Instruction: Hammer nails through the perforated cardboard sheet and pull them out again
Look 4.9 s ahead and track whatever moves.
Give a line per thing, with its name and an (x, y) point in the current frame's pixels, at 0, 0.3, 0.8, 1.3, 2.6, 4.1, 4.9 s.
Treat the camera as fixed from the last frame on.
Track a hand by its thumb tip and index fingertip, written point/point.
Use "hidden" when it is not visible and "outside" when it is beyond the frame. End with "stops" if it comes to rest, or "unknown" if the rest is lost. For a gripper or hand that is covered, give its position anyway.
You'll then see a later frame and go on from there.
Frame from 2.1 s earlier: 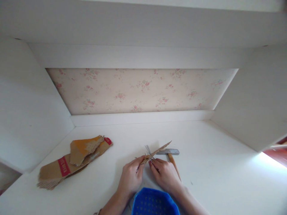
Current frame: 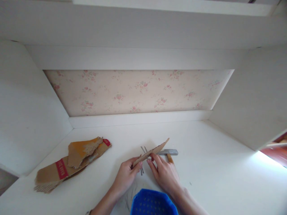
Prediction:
perforated cardboard sheet: (151, 153) (152, 154) (152, 155) (156, 160) (151, 159) (144, 149) (151, 155)
left hand: (142, 162)/(143, 166) (145, 165)/(148, 165) (146, 166)/(149, 165) (144, 165)/(148, 161) (142, 162)/(145, 160) (139, 155)/(140, 160) (145, 164)/(144, 173)
right hand: (150, 162)/(149, 157) (149, 162)/(149, 160) (151, 164)/(148, 163) (151, 168)/(152, 174) (153, 172)/(157, 184) (149, 164)/(150, 170) (150, 163)/(149, 163)

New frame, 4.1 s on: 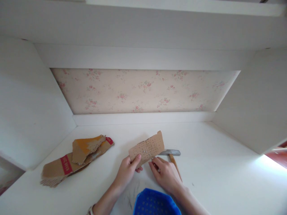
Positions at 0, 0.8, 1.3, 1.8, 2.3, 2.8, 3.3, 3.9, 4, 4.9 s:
perforated cardboard sheet: (147, 149) (154, 154) (155, 154) (156, 156) (158, 157) (151, 151) (147, 147) (145, 148) (143, 147) (142, 147)
left hand: (142, 154)/(143, 159) (148, 163)/(147, 172) (148, 164)/(148, 171) (150, 168)/(149, 172) (154, 172)/(154, 171) (145, 160)/(145, 167) (140, 157)/(141, 154) (134, 152)/(137, 145) (132, 150)/(136, 144) (130, 147)/(134, 143)
right hand: (151, 163)/(153, 169) (153, 162)/(152, 162) (154, 162)/(152, 163) (154, 163)/(154, 164) (156, 164)/(156, 166) (153, 160)/(155, 164) (157, 155)/(162, 154) (155, 159)/(159, 159) (155, 159)/(156, 159) (153, 163)/(152, 160)

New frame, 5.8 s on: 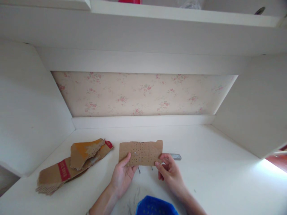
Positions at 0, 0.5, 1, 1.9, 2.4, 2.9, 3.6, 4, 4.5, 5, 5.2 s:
perforated cardboard sheet: (141, 153) (142, 153) (142, 155) (141, 154) (139, 152) (143, 151) (131, 146) (135, 147) (139, 149) (143, 154) (142, 153)
left hand: (132, 154)/(132, 146) (131, 153)/(133, 146) (131, 154)/(134, 149) (132, 155)/(133, 149) (133, 154)/(135, 151) (136, 156)/(135, 152) (125, 149)/(125, 145) (130, 154)/(128, 146) (132, 155)/(132, 149) (136, 158)/(137, 153) (136, 157)/(137, 151)
right hand: (157, 161)/(160, 160) (157, 162)/(161, 162) (156, 161)/(160, 161) (155, 163)/(158, 163) (146, 159)/(146, 158) (141, 156)/(141, 160) (149, 163)/(147, 168) (148, 161)/(146, 165) (144, 159)/(141, 157) (142, 169)/(140, 157) (141, 166)/(139, 158)

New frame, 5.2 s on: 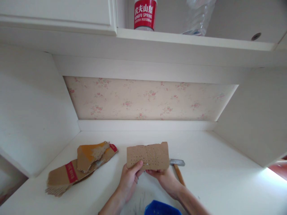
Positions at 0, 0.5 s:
perforated cardboard sheet: (148, 157) (143, 152)
left hand: (142, 161)/(142, 155) (138, 157)/(136, 152)
right hand: (147, 171)/(145, 162) (152, 163)/(157, 177)

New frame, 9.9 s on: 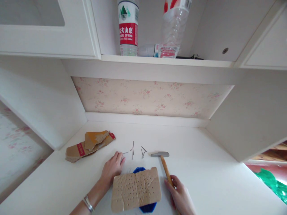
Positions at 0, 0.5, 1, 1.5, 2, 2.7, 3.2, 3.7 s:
metal nail: (126, 153) (126, 145) (129, 145) (128, 148) (122, 161) hidden hidden hidden
left hand: (123, 159)/(123, 158) (123, 151)/(125, 147) (130, 147)/(130, 144) (123, 146)/(127, 145) (119, 158)/(119, 156) (137, 185)/(143, 185) (137, 186)/(145, 185) (137, 188)/(145, 188)

